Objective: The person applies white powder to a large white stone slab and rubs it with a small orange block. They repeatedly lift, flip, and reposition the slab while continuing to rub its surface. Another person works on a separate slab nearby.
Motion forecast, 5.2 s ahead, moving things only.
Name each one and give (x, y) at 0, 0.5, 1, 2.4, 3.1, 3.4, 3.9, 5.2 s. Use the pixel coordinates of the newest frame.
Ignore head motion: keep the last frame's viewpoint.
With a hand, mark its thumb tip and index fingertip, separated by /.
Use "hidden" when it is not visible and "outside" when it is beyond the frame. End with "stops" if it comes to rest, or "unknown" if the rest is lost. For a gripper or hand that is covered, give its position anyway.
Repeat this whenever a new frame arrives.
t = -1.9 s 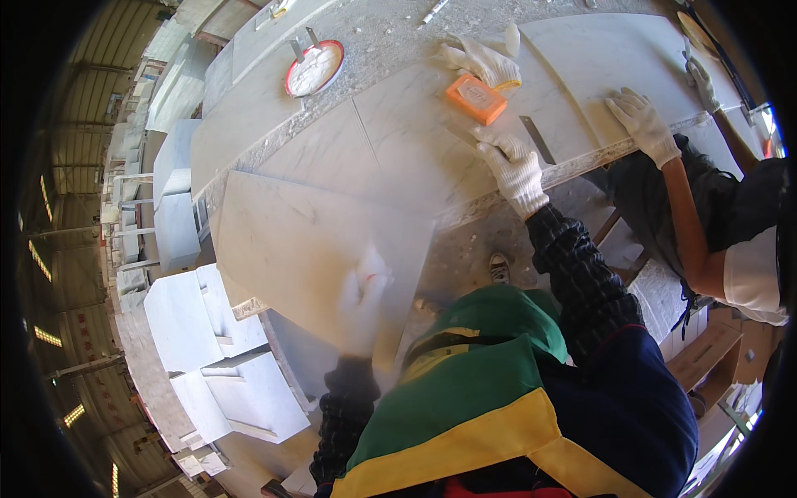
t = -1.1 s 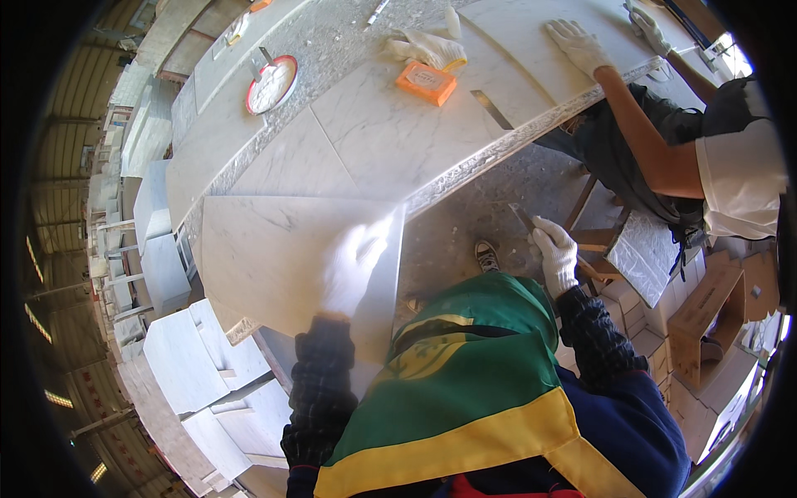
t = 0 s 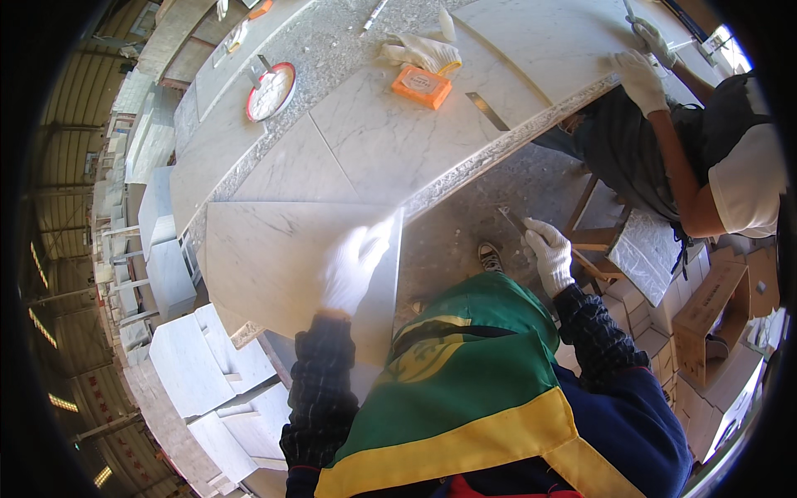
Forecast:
white marble slab: (299, 271) (299, 271) (299, 271) (301, 260) (296, 259) stops
metal scraper blade: (512, 220) (514, 221) (520, 236) (512, 230) (512, 218) (510, 222) (512, 216) (426, 191)
small white glue bottle: (376, 235) (377, 235) (319, 161) (334, 69) stops
left hand: (379, 242)/(368, 232) (379, 244)/(361, 232) (330, 168)/(325, 161) (406, 237)/(362, 208) (404, 241)/(363, 191) (388, 199)/(356, 168) (400, 224)/(379, 189) (438, 214)/(428, 199)
right hand: (529, 233)/(526, 223) (529, 234)/(526, 224) (537, 244)/(532, 236) (530, 240)/(525, 232) (530, 226)/(524, 218) (527, 231)/(522, 223) (528, 227)/(525, 218) (448, 230)/(442, 185)

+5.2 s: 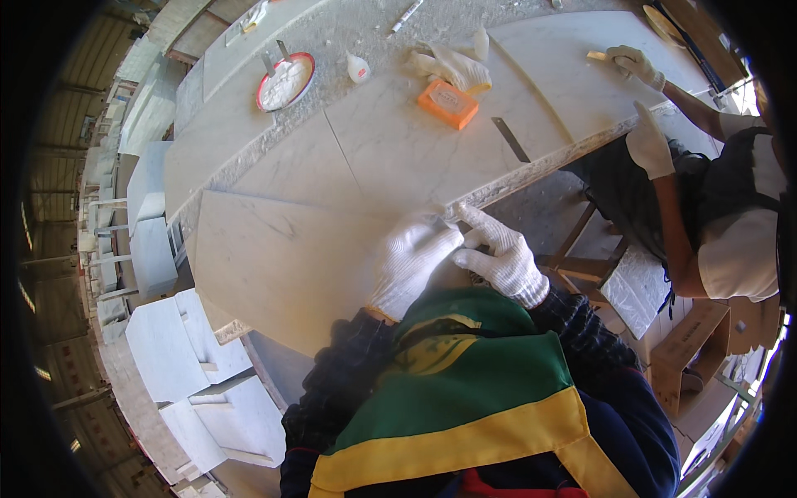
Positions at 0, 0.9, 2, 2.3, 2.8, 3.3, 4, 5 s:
metal scraper blade: (442, 213) (399, 225) (399, 228) (398, 229) (404, 232) (405, 231) (412, 204) (414, 236)
left hand: (452, 238)/(442, 221) (312, 220)/(298, 208) (311, 220)/(295, 209) (310, 220)/(297, 209) (310, 221)/(299, 210) (310, 220)/(299, 210) (340, 219)/(332, 203) (353, 224)/(343, 212)
right hand: (460, 255)/(458, 208) (418, 220)/(404, 213) (423, 217)/(407, 219) (419, 217)/(404, 218) (429, 218)/(412, 224) (431, 219)/(407, 220) (442, 202)/(423, 192) (436, 232)/(414, 228)

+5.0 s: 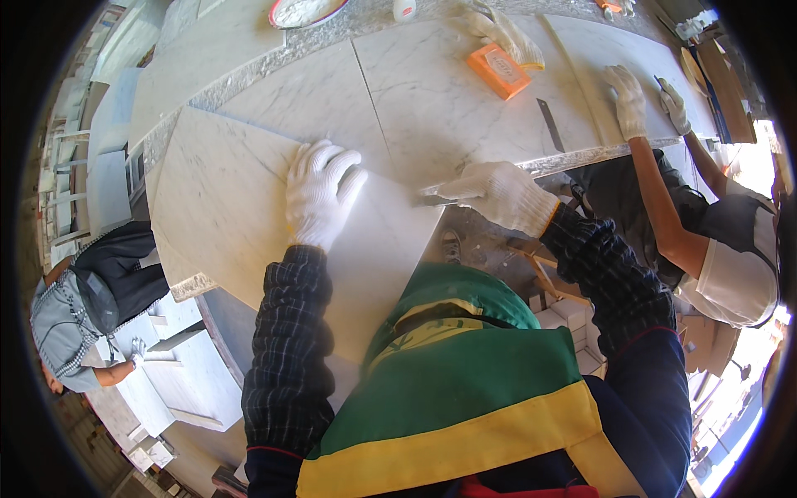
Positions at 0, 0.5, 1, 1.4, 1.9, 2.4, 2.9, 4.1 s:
metal scraper blade: (433, 199) (426, 203) (430, 203) (421, 208) (424, 207) (421, 209) (419, 216) (453, 174)
left hand: (361, 173)/(352, 158) (361, 173)/(353, 159) (360, 176)/(352, 161) (358, 179)/(349, 165) (357, 179)/(348, 166) (355, 179)/(348, 165) (356, 181)/(348, 167) (346, 173)/(332, 152)
right hand: (458, 199)/(436, 190) (456, 203)/(432, 195) (456, 205)/(432, 195) (456, 210)/(429, 203) (458, 208)/(429, 199) (455, 210)/(431, 203) (452, 212)/(426, 208) (484, 181)/(468, 167)

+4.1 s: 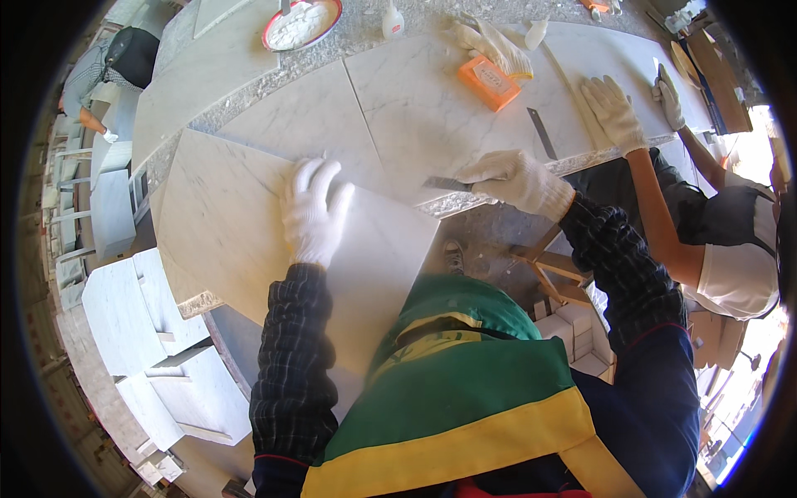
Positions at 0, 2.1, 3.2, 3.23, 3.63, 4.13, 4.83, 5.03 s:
white marble slab: (299, 247) (284, 259) (310, 281) (307, 280) stops
metal scraper blade: (448, 184) (427, 294) (454, 286) (467, 271) (395, 251) (416, 276) (408, 271) (407, 266)
left hand: (347, 186)/(333, 166) (262, 331)/(264, 322) (275, 220)/(258, 198) (281, 205)/(265, 184) (288, 188)/(271, 169) stops
right hand: (478, 189)/(463, 177) (454, 305)/(432, 291) (460, 315)/(447, 296) (475, 296)/(463, 279) (416, 250)/(401, 249) (428, 265)/(411, 263) (421, 264)/(404, 258) (424, 260)/(406, 256)

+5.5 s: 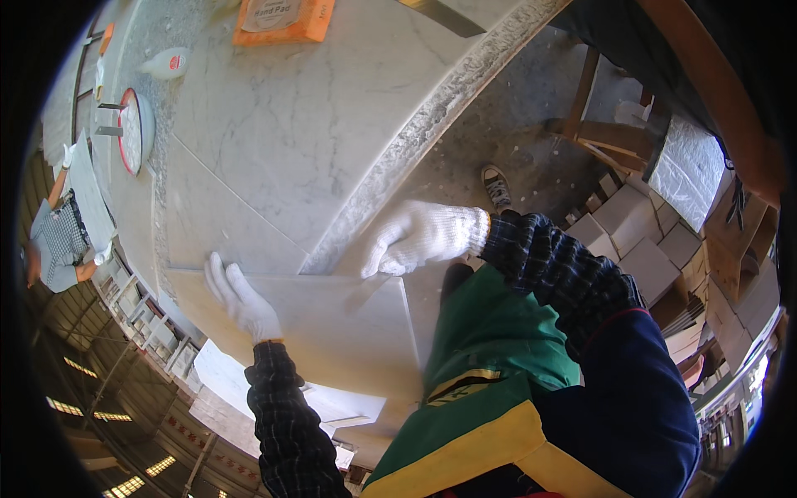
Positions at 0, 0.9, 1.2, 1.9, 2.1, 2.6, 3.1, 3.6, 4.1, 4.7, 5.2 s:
white marble slab: (306, 329) (311, 311) (314, 311) (307, 311) (308, 313) (313, 316) (318, 316) (319, 322) (317, 319) stops
metal scraper blade: (364, 293) (434, 266) (389, 287) (369, 256) (378, 281) (369, 257) (415, 212) (413, 231) (423, 196) (491, 204) (458, 212)
left hand: (231, 268)/(214, 257) (232, 253)/(210, 239) (253, 252)/(239, 227) (248, 253)/(232, 220) (248, 255)/(232, 222) (253, 257)/(237, 224) (275, 245)/(255, 218) (275, 248)/(256, 221) (276, 247)/(255, 221) (277, 242)/(255, 220) (276, 240)/(255, 216)
right hand: (391, 268)/(371, 270) (439, 282)/(434, 264) (417, 291)/(411, 280) (390, 272)/(389, 258) (393, 280)/(394, 274) (391, 262)/(393, 257) (447, 219)/(432, 210) (440, 228)/(426, 219) (437, 242)/(432, 215) (485, 224)/(477, 216) (439, 273)/(439, 243)

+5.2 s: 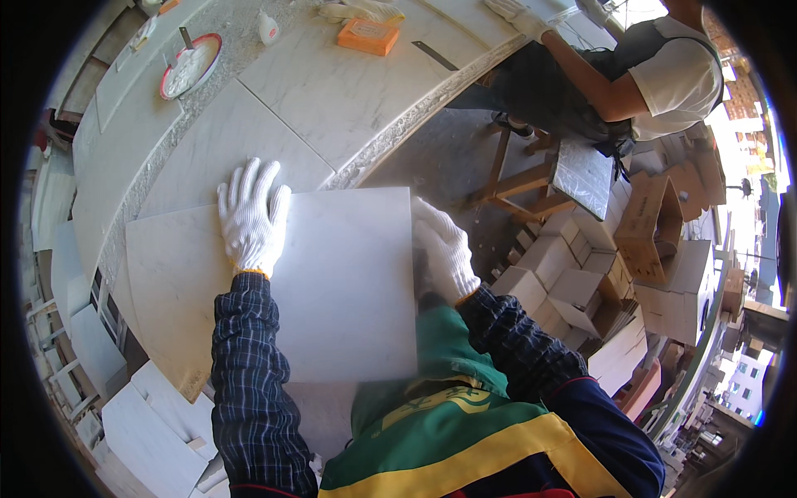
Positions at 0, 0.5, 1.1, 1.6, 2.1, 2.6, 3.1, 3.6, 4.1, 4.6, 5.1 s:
white marble slab: (289, 284) (296, 285) (293, 284) (269, 275) (262, 281) (245, 274) (216, 267) (201, 250) (208, 249) (200, 242) (199, 242)
metal scraper blade: (434, 172) (414, 171) hidden hidden hidden (331, 150) (247, 132) (232, 136) (248, 94) (224, 57) (230, 63)
left hand: (281, 189)/(271, 164) (276, 193)/(265, 169) (267, 196)/(255, 174) (201, 215)/(181, 220) (169, 250)/(150, 265) (164, 323)/(164, 333) (172, 335)/(178, 343) (157, 251)/(153, 254) (155, 240)/(164, 266) (151, 242)/(159, 254) (152, 244)/(160, 255)
right hand: (419, 226)/(417, 205) (412, 211)/(408, 186) (384, 303)/(384, 287) (386, 277)/(382, 276) (387, 249)/(388, 249) (322, 179)/(338, 172) (243, 159)/(264, 147) (234, 152)/(246, 148) (269, 90)/(255, 83) (236, 48)/(236, 43) (235, 58)/(237, 60)

